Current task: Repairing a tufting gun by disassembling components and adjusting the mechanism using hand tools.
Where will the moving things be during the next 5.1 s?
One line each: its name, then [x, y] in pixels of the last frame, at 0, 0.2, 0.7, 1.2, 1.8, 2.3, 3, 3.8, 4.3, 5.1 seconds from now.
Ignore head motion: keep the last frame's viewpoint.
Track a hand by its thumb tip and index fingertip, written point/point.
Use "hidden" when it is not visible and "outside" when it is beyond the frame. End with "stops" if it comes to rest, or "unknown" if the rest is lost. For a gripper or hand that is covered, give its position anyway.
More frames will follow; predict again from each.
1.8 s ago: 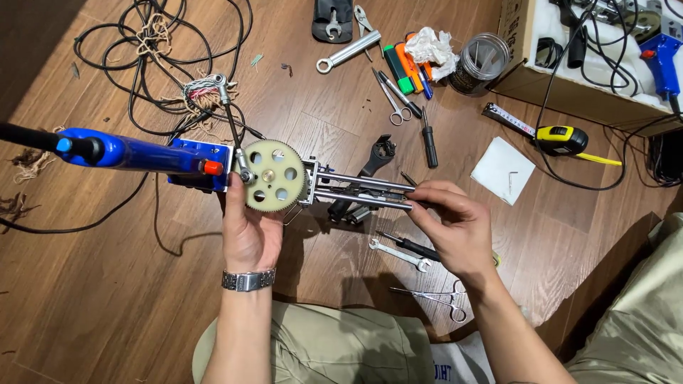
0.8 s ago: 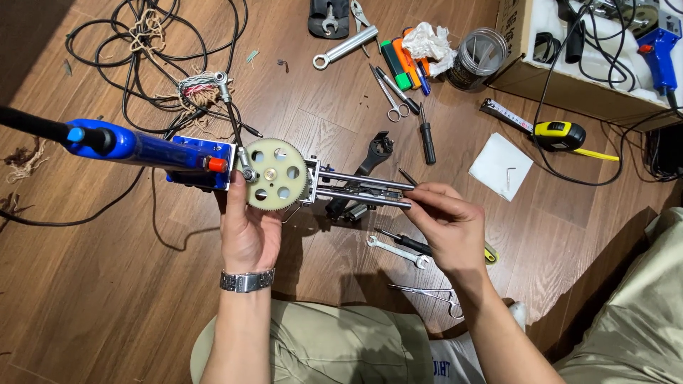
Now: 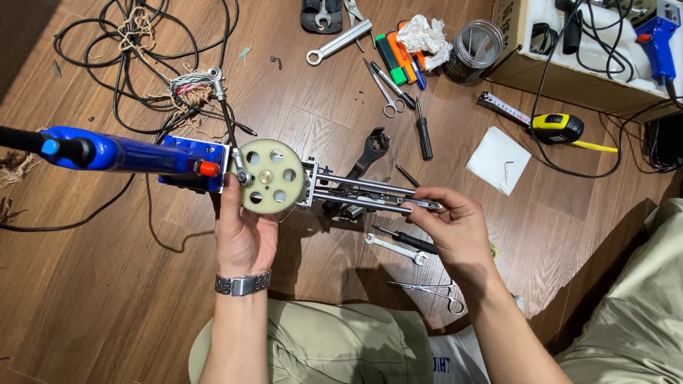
blue tufting gun: [253, 175] [254, 175] [260, 176] [258, 174] [262, 176] [262, 176] [262, 177] [270, 179] [266, 175] [265, 176]
left hand: [231, 176]/[241, 155] [233, 177]/[242, 156] [238, 178]/[246, 154] [237, 177]/[246, 158] [241, 178]/[249, 157] [242, 180]/[246, 157] [244, 181]/[245, 157] [251, 182]/[252, 159] [246, 179]/[246, 156] [245, 181]/[243, 158]
right hand: [404, 208]/[412, 191] [403, 209]/[411, 193] [402, 211]/[411, 199] [405, 216]/[410, 200] [405, 218]/[411, 202] [409, 213]/[411, 201] [412, 213]/[416, 201] [406, 219]/[418, 203] [412, 220]/[411, 204] [413, 223]/[419, 209]

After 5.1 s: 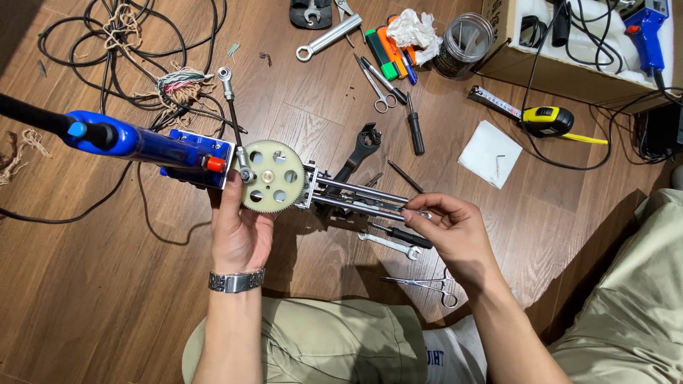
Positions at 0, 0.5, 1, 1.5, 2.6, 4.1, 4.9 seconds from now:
blue tufting gun: [255, 174] [256, 174] [248, 172] [249, 173] [256, 178] [281, 185] [290, 189]
left hand: [235, 180]/[233, 156] [236, 179]/[237, 155] [228, 176]/[237, 156] [228, 175]/[239, 156] [237, 179]/[243, 153] [263, 193]/[249, 175] [284, 193]/[250, 167]
right hand: [405, 219]/[411, 205] [408, 214]/[410, 203] [405, 215]/[401, 206] [415, 209]/[408, 198] [405, 215]/[403, 209] [403, 217]/[398, 218] [397, 216]/[396, 217]

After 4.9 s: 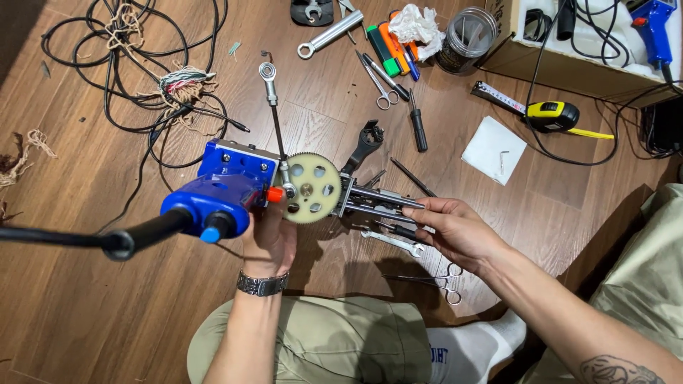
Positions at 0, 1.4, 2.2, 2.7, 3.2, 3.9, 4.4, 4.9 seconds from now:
blue tufting gun: [292, 187] [284, 182] [298, 188] [294, 184] [275, 175] [250, 168] stops
left hand: [286, 191]/[252, 164] [273, 183]/[265, 155] [288, 193]/[259, 164] [287, 185]/[265, 160] [263, 175]/[265, 158] [231, 167]/[240, 154] [230, 170]/[238, 156] [233, 168]/[244, 154]
right hand: [400, 213]/[398, 214] [411, 212]/[407, 212] [401, 211]/[404, 212] [407, 209]/[406, 208] [475, 182]/[461, 173] [496, 165]/[477, 174] [478, 149]/[484, 159] [483, 169]/[493, 156]

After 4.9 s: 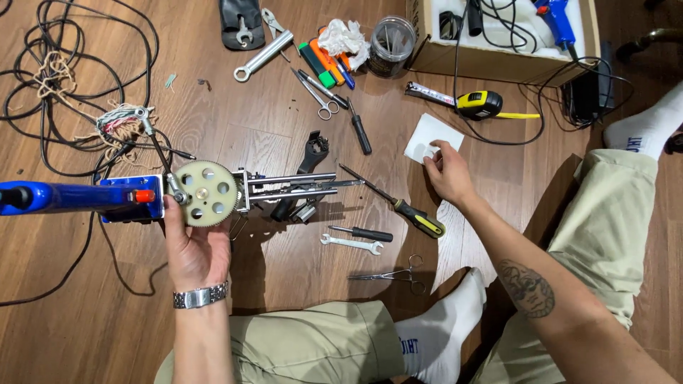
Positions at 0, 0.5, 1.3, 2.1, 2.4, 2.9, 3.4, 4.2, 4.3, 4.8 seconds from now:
blue tufting gun: [189, 194] [194, 190] [197, 186] [195, 184] [194, 184] [192, 184] [198, 184] [217, 183] [223, 184] [229, 184]
steel forceps with ring handles: [395, 275] [395, 275] [395, 275] [395, 275] [386, 273] [396, 266] [418, 226] [389, 206] [377, 210] [346, 227]
white square paper napkin: [432, 138] [430, 139] [384, 158] stops
left hand: [164, 195]/[181, 180] [172, 189]/[186, 177] [174, 184]/[188, 174] [174, 185]/[186, 176] [172, 184]/[188, 174] [171, 185]/[187, 175] [176, 189]/[189, 171] [203, 186]/[194, 166] [209, 186]/[201, 168] [215, 186]/[206, 167]
right hand: [425, 161]/[432, 147] [420, 153]/[424, 150] [375, 173]/[366, 169] [395, 235]/[387, 220] [418, 290]/[405, 270] [426, 288]/[413, 263] [450, 263]/[455, 260] [439, 198]/[430, 190] [430, 193]/[427, 200] [385, 210]/[392, 222]

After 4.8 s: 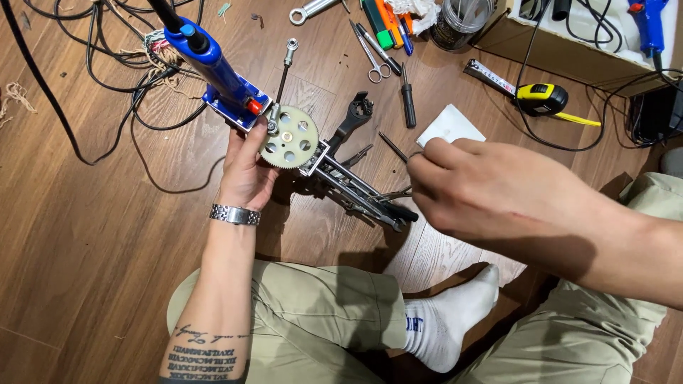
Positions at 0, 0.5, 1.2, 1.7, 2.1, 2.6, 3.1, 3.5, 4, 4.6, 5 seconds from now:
steel forceps with ring handles: [399, 194] [387, 199] [395, 201] [389, 204] [383, 203] [379, 202] [379, 204] [377, 205] [381, 206] [444, 167] [418, 175]
left hand: [265, 128]/[255, 108] [266, 126]/[258, 107] [269, 127]/[265, 109] [270, 127]/[265, 107] [269, 129]/[266, 108] [269, 127]/[264, 107] [268, 126]/[266, 108] [270, 127]/[267, 110] [270, 126]/[267, 107] [254, 122]/[253, 108] [254, 116]/[248, 113]
right hand: [447, 185]/[449, 199] [429, 190]/[434, 199] [449, 188]/[450, 197] [439, 186]/[446, 202] [425, 191]/[436, 200] [419, 199]/[426, 205] [421, 204]/[434, 211] [426, 202]/[432, 210] [427, 201]/[435, 212] [501, 184]/[482, 163] [453, 183]/[448, 171]

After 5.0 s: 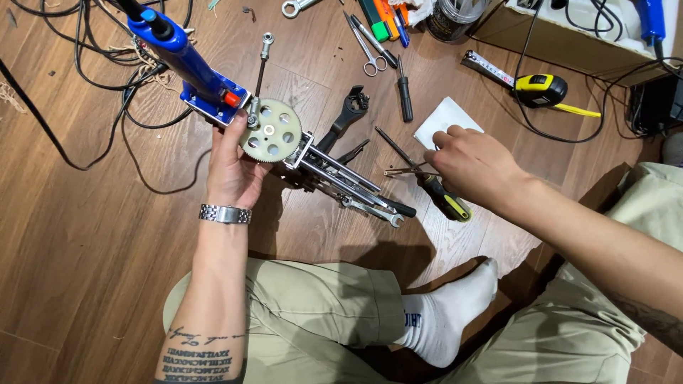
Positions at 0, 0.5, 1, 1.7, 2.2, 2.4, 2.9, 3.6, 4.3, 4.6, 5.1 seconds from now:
blue tufting gun: [258, 124] [250, 120] [257, 128] [250, 129] [245, 128] [244, 128] [242, 129] [230, 131] [227, 129] stops
steel forceps with ring handles: [414, 170] [437, 162] [419, 161] [391, 145] [380, 140] [375, 137] [376, 139] [448, 114] [448, 159] [453, 160] [469, 161]
left hand: [245, 112]/[240, 109] [235, 118]/[231, 102] [242, 131]/[220, 117] [231, 132]/[230, 117] [227, 132]/[215, 116] [227, 131]/[212, 117] [223, 133]/[227, 120] [209, 134]/[212, 114] [208, 123]/[213, 119] [206, 125]/[213, 120] [203, 132]/[207, 115]
right hand: [450, 176]/[445, 165] [476, 195]/[469, 153] [465, 175]/[474, 176] [435, 150]/[435, 144] [426, 142]/[428, 139] [427, 138]/[425, 137] [425, 141]/[428, 144] [465, 165]/[503, 108] [453, 191]/[474, 174] [458, 192]/[484, 170] [470, 195]/[499, 174]

